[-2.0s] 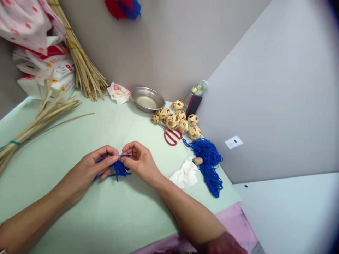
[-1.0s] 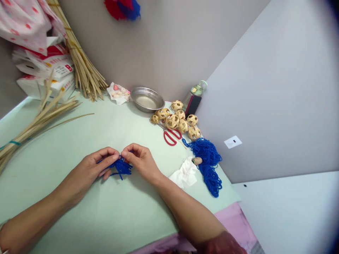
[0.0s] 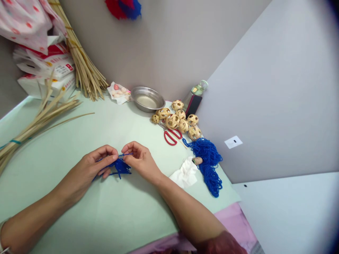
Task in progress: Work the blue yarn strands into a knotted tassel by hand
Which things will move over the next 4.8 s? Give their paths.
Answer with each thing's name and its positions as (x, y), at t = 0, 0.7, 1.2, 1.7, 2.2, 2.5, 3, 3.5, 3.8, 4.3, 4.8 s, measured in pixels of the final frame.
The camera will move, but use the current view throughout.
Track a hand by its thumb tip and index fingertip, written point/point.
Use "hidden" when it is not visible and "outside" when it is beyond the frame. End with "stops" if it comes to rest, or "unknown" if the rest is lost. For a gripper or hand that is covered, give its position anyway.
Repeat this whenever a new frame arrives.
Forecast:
right hand: (121, 160)/(122, 154) (117, 158)/(123, 154) (112, 157)/(121, 159) (113, 162)/(120, 159) (115, 162)/(120, 157) (118, 161)/(121, 158) (118, 163)/(121, 161) (115, 153)/(123, 154) (122, 144)/(125, 149) (128, 148)/(129, 152) (128, 140)/(130, 144)

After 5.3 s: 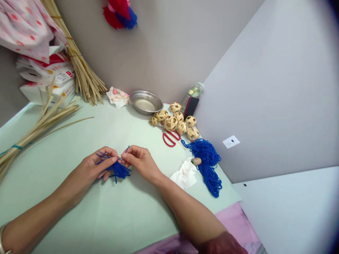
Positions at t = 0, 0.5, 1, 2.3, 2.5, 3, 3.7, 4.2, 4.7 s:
small bundle of cut blue yarn strands: (117, 168) (116, 169) (117, 169) (111, 162) (110, 161) (113, 163) (114, 166) stops
right hand: (114, 157)/(124, 159) (113, 159)/(121, 157) (113, 164)/(122, 155) (114, 161)/(119, 161) (116, 163)/(118, 162) (114, 161)/(119, 159) (113, 158)/(123, 163) (111, 163)/(122, 158) (117, 165)/(122, 157)

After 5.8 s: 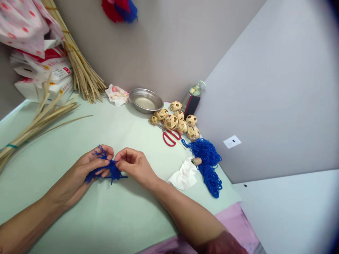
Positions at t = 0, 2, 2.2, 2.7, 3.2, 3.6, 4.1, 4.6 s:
left hand: (115, 159)/(113, 155) (115, 149)/(113, 160) (123, 158)/(119, 163) (121, 159)/(117, 164) (119, 157)/(117, 161) (119, 158)/(114, 165) (122, 159)/(117, 161) (117, 156)/(113, 164)
right hand: (113, 167)/(116, 162) (110, 163)/(118, 159) (116, 154)/(123, 155) (112, 154)/(122, 162) (119, 159)/(121, 159) (118, 165)/(119, 161) (120, 161)/(121, 159) (119, 162)/(122, 160)

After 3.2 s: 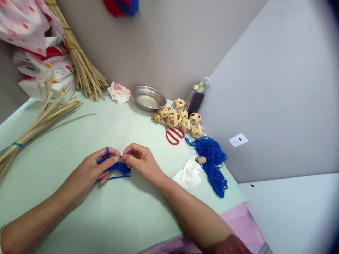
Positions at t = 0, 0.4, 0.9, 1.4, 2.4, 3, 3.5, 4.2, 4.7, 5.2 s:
left hand: (122, 156)/(120, 160) (122, 157)/(117, 164) (125, 158)/(120, 160) (120, 155)/(116, 162) (126, 161)/(119, 164) (124, 158)/(118, 163) (121, 156)/(115, 161) (124, 156)/(121, 161) (129, 167)/(123, 168) (123, 154)/(118, 160)
right hand: (122, 158)/(124, 158) (121, 164)/(122, 160) (123, 160)/(124, 158) (123, 161)/(125, 159) (121, 166)/(123, 158) (121, 164)/(125, 156) (122, 163)/(123, 154) (118, 151)/(125, 149) (119, 150)/(126, 154) (116, 153)/(124, 156)

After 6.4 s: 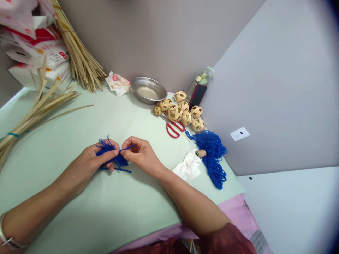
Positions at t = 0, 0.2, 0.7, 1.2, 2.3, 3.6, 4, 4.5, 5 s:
left hand: (124, 150)/(118, 153) (122, 149)/(116, 153) (120, 148)/(116, 152) (117, 145)/(113, 149) (118, 141)/(113, 146) (122, 145)/(119, 153) (125, 149)/(120, 152) (124, 147)/(119, 153) (120, 145)/(118, 153)
right hand: (118, 155)/(124, 151) (121, 155)/(124, 152) (120, 155)/(124, 153) (119, 156)/(124, 154) (121, 146)/(125, 148) (117, 145)/(124, 148) (114, 149)/(121, 149) (118, 150)/(120, 149) (122, 152)/(124, 146)

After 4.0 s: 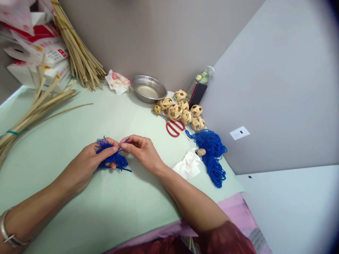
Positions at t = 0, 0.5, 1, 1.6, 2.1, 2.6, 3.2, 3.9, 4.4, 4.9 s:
left hand: (125, 147)/(119, 151) (124, 146)/(119, 152) (120, 144)/(117, 151) (119, 142)/(118, 145) (126, 152)/(123, 149) (127, 154)/(120, 145) (126, 154)/(119, 144) (127, 155)/(120, 147) (120, 142)/(116, 148) (122, 143)/(117, 149)
right hand: (114, 147)/(120, 147) (118, 149)/(119, 148) (122, 151)/(124, 145) (118, 148)/(127, 137) (125, 137)/(129, 128) (122, 137)/(130, 136) (121, 140)/(130, 145) (118, 145)/(127, 143) (99, 194)/(111, 177) unknown

